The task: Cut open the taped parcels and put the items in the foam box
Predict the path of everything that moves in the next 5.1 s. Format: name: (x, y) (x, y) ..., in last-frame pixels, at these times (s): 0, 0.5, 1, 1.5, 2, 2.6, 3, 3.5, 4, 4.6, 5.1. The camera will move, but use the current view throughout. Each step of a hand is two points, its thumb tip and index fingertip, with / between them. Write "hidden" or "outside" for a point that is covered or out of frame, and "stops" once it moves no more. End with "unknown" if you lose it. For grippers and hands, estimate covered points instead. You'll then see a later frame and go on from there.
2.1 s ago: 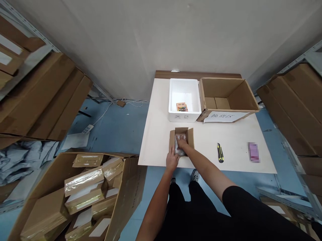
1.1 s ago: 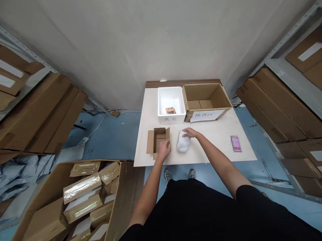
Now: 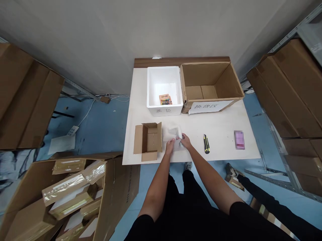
green and white product box: hidden (182, 136) (188, 138) (185, 134) (186, 136) (191, 136) (185, 136) (188, 136) (190, 114) (183, 98) (186, 105)
translucent wrapping sheet: (174, 137) (173, 138) (178, 137) (174, 136) (177, 136) (184, 134) (188, 140) stops
left hand: (174, 137)/(177, 139) (168, 143)/(166, 141) (177, 145)/(175, 139) (175, 149)/(173, 143) (177, 146)/(176, 140) (175, 144)/(175, 139) (184, 138)/(182, 136) (188, 136)/(185, 133) (182, 128)/(178, 108) (194, 120)/(186, 98) (182, 121)/(180, 103)
right hand: (178, 137)/(179, 133) (180, 142)/(185, 133) (194, 140)/(196, 133) (183, 138)/(188, 132) (188, 141)/(189, 135) (209, 137)/(209, 136) (188, 144)/(187, 137) (193, 141)/(192, 134) (201, 131)/(199, 109) (188, 132)/(188, 106) (201, 123)/(199, 100)

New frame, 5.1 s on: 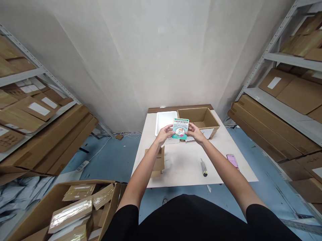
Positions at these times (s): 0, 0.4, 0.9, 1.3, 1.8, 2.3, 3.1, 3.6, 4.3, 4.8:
small open cardboard box: (157, 161) (157, 161) (157, 161) (157, 161) (157, 161) (157, 161) (157, 161) (156, 159) (159, 155) (205, 143)
green and white product box: (180, 129) (181, 125) (183, 127) (174, 124) (174, 130) stops
translucent wrapping sheet: (187, 164) (187, 164) (187, 164) (187, 164) (187, 164) (187, 164) (195, 156) (168, 146) (156, 156) (200, 143)
left hand: (175, 132)/(175, 125) (186, 132)/(182, 122) (181, 129)/(178, 122) (169, 124)/(167, 120) (164, 124)/(164, 122) (180, 150)/(179, 149) (194, 160)/(196, 159) (160, 166)/(161, 162) (153, 170)/(155, 170) (196, 156)/(198, 157)
right hand: (185, 132)/(184, 123) (186, 131)/(183, 120) (191, 128)/(190, 120) (177, 120)/(177, 118) (177, 122)/(178, 121) (200, 145)/(199, 143) (201, 158)/(200, 158) (168, 150)/(169, 148) (160, 168)/(161, 161) (207, 159)/(206, 159)

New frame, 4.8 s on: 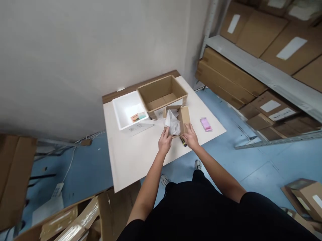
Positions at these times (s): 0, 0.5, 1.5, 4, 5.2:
small open cardboard box: (177, 120) (248, 126) hidden hidden (229, 156)
translucent wrapping sheet: (172, 123) (253, 122) hidden hidden (229, 157)
taped cardboard parcel: hidden hidden hidden outside (145, 150)
left hand: (171, 138)/(174, 137) (242, 133)/(243, 133) (206, 123)/(206, 117) unknown
right hand: (182, 136)/(181, 136) (253, 138)/(252, 138) (218, 120)/(217, 112) outside (160, 146)/(159, 138)

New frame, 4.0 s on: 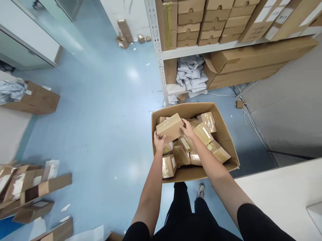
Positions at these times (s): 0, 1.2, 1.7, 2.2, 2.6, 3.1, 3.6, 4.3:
taped cardboard parcel: (170, 128) outside outside outside outside outside outside outside
right hand: (181, 126)/(181, 118) outside outside outside outside outside outside outside

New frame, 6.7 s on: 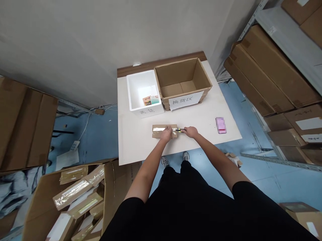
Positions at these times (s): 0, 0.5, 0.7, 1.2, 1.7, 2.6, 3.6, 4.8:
black and yellow utility knife: (182, 131) (184, 130) (182, 132) (182, 134) (179, 124) (172, 120) (178, 132) (179, 132)
left hand: (172, 138)/(171, 127) (173, 132)/(172, 127) (172, 131)/(170, 124) (172, 129)/(170, 123) (165, 131)/(161, 126) (167, 139)/(167, 129) (167, 141)/(168, 130) (171, 133)/(166, 126)
right hand: (181, 130)/(184, 132) (185, 129)/(186, 133) (183, 132)/(181, 131) (183, 136)/(184, 130) (172, 126)/(178, 124) (167, 127)/(172, 120) (175, 134)/(182, 135) (181, 132)/(180, 135)

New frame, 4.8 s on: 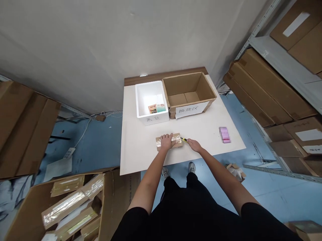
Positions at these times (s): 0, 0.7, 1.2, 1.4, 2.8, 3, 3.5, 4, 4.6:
black and yellow utility knife: (185, 140) (186, 141) (188, 142) (187, 140) (176, 142) (180, 140) (175, 142) (170, 134) (172, 138)
left hand: (176, 141)/(172, 134) (176, 139)/(172, 135) (177, 140)/(172, 135) (177, 140)/(172, 135) (160, 148)/(161, 145) (165, 146)/(166, 145) (169, 148)/(163, 135) (174, 146)/(167, 135) (172, 147)/(167, 135)
right hand: (187, 140)/(185, 143) (186, 143)/(187, 142) (187, 143)/(190, 143) (180, 142)/(186, 142) (172, 143)/(172, 142) (175, 140)/(175, 138) (170, 142)/(170, 141) (169, 136)/(169, 132) (171, 144)/(173, 139)

